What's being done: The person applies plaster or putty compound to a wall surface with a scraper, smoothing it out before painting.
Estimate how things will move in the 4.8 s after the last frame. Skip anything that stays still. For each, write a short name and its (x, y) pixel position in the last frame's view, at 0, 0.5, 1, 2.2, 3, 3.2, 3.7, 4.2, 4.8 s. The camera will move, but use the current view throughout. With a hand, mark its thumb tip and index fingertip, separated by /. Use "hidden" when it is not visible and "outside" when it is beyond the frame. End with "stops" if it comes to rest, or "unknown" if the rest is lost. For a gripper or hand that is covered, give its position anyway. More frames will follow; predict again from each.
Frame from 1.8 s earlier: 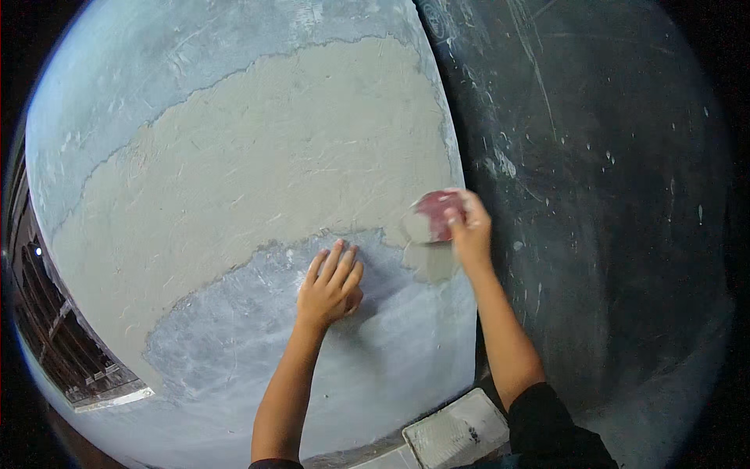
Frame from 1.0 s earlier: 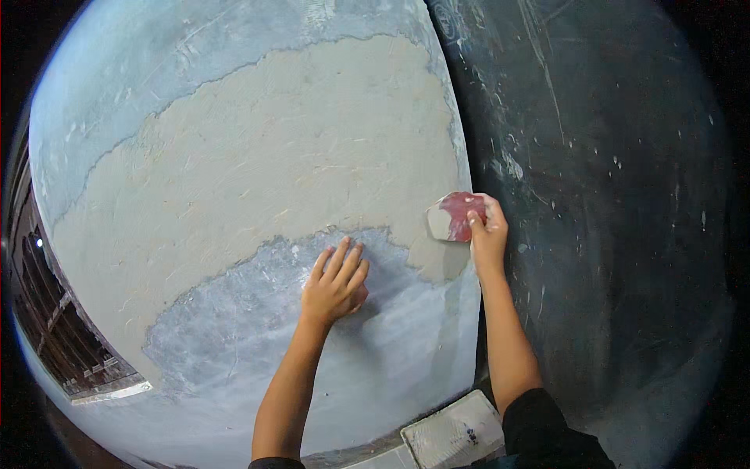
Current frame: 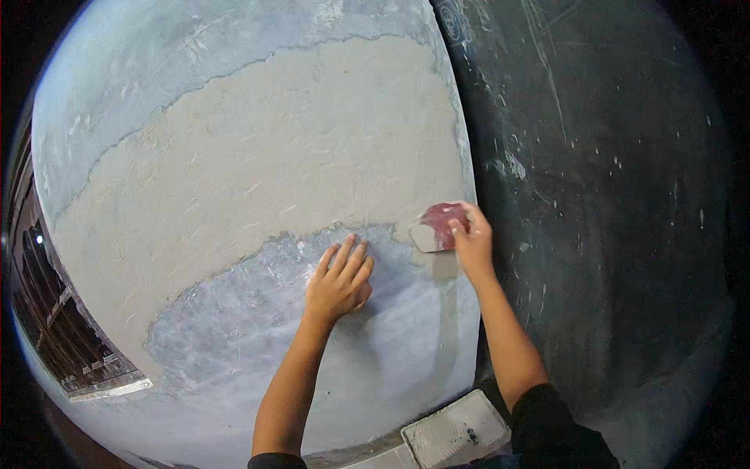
red plastic putty scraper: (441, 227) (463, 225) (466, 222) (463, 232) (452, 236) (477, 239) (463, 240) (463, 240) (483, 255)
left hand: (360, 276)/(366, 260) (361, 279)/(368, 260) (359, 278)/(367, 260) (359, 279)/(365, 258) (359, 280)/(364, 257) (360, 280)/(366, 259) (359, 282)/(364, 260) (360, 284)/(365, 263) (375, 310)/(381, 294)
right hand: (459, 220)/(460, 203) (467, 222)/(471, 206) (472, 219)/(476, 205) (473, 227)/(477, 214) (467, 234)/(470, 221) (482, 237)/(486, 224) (475, 237)/(478, 225) (474, 236)/(477, 224) (494, 257)/(498, 248)

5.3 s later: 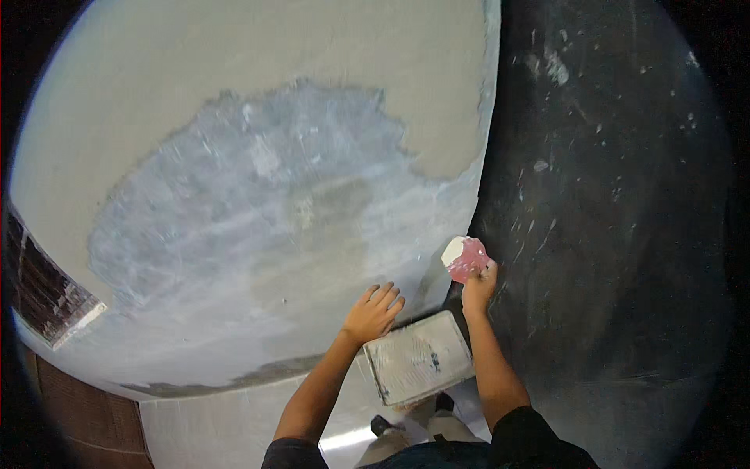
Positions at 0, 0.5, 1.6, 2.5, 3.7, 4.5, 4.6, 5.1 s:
red plastic putty scraper: (465, 258) (461, 280) (468, 325) (468, 321) (467, 334) (454, 282) (458, 280) (488, 260)
left hand: (392, 315)/(400, 299) (411, 325)/(413, 307) (425, 364)/(425, 348) (433, 370)/(432, 354) (432, 369)/(432, 353) (403, 317)/(407, 294) (401, 315)/(407, 292) (386, 301)/(403, 276)
right hand: (474, 263)/(479, 256) (466, 281)/(469, 276) (469, 326)/(472, 319) (468, 322)/(470, 317) (470, 331)/(473, 328) (465, 288)/(463, 274) (468, 286)/(465, 270) (492, 278)/(494, 258)

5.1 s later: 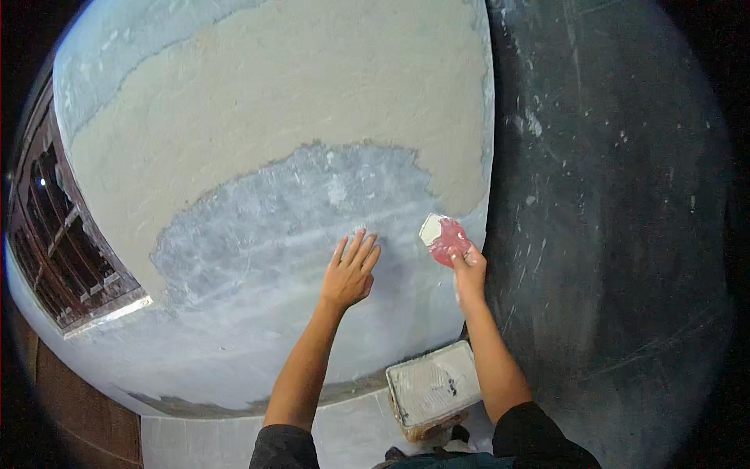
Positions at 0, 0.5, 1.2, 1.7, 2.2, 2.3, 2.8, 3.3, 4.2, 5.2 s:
red plastic putty scraper: (444, 239) (427, 215) (412, 200) (398, 204) (411, 208) (427, 198) (423, 173) (429, 169) (428, 173) (434, 163)
left hand: (367, 276)/(377, 250) (357, 234)/(370, 212) (353, 230)/(359, 210) (352, 230)/(357, 211) (349, 229)/(354, 211) (351, 227)/(357, 209) (363, 221)/(368, 202) (361, 224)/(366, 203) (357, 222)/(363, 200) (356, 220)/(360, 202)
right hand: (450, 253)/(450, 238) (434, 236)/(435, 218) (407, 223)/(411, 201) (388, 227)/(391, 205) (423, 227)/(422, 209) (440, 208)/(442, 191) (436, 170)/(431, 151) (441, 166)/(442, 150) (443, 170)/(444, 153) (446, 159)/(452, 144)

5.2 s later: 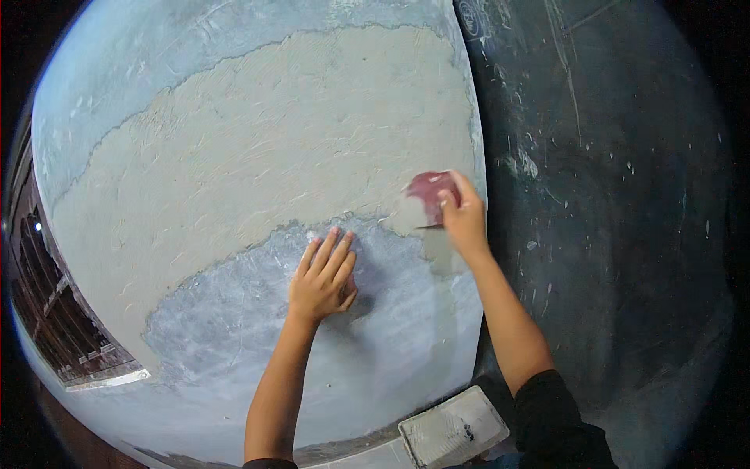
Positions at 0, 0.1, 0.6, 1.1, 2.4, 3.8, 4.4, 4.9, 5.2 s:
red plastic putty scraper: (429, 199) (449, 197) (419, 209) (448, 192) (451, 201) (433, 217) (461, 268) (460, 357) (465, 375)
left hand: (343, 279)/(346, 256) (344, 278)/(347, 257) (343, 279)/(346, 256) (346, 279)/(349, 256) (344, 280)/(348, 256) (346, 277)/(350, 251) (355, 303)/(362, 283) (409, 394)/(415, 378) (423, 417)/(426, 400)
right hand: (443, 193)/(447, 173) (462, 192)/(466, 174) (438, 201)/(440, 181) (460, 187)/(465, 170) (454, 200)/(460, 182) (453, 211)/(460, 195) (475, 266)/(477, 257) (469, 350)/(469, 343) (470, 374)/(471, 367)

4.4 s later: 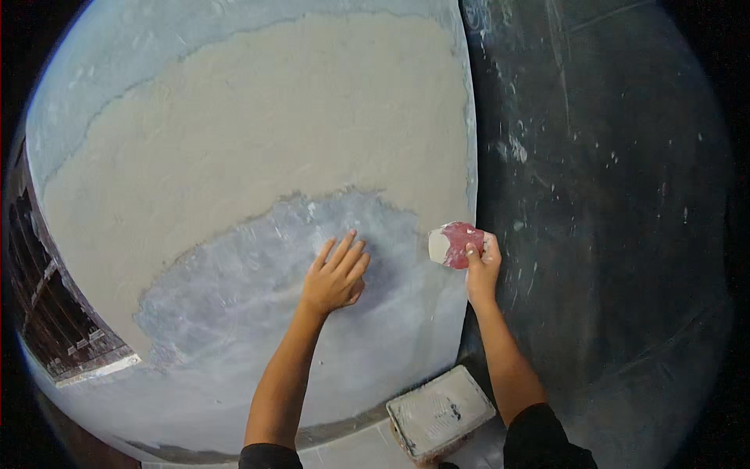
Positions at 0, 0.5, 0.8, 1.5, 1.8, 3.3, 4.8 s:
red plastic putty scraper: (455, 245) (449, 333) (453, 352) (459, 367) (450, 365) (452, 377) (424, 362)
left hand: (354, 276)/(363, 256) (402, 369)/(408, 353) (414, 393)/(416, 376) (425, 419)/(423, 407) (429, 420)/(425, 408) (432, 435)/(427, 422) (377, 410)/(370, 392)
right hand: (468, 244)/(470, 235) (458, 327)/(458, 320) (458, 352)/(458, 345) (461, 368)/(459, 362) (454, 365)/(452, 360) (456, 375)/(454, 371) (433, 360)/(424, 350)

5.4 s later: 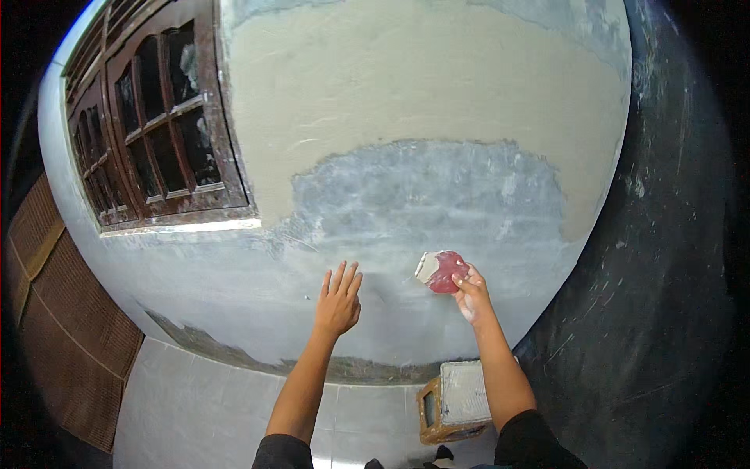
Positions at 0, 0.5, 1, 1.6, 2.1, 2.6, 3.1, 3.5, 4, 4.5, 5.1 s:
red plastic putty scraper: (442, 271) (410, 234) (383, 219) (354, 205) (344, 213) (355, 214) (336, 214) (328, 190) (325, 168) (320, 174) (314, 178)
left hand: (352, 296)/(357, 271) (315, 275)/(316, 247) (295, 263)/(294, 235) (285, 231)/(281, 205) (285, 218)/(278, 199) stops
right hand: (453, 272)/(454, 256) (422, 235)/(423, 219) (394, 224)/(393, 210) (372, 220)/(363, 205) (356, 238)/(337, 225) (362, 241)/(351, 229) (355, 224)/(339, 217) (344, 182)/(329, 168) (340, 166)/(327, 147) (339, 169)/(327, 149) (332, 168)/(323, 151)

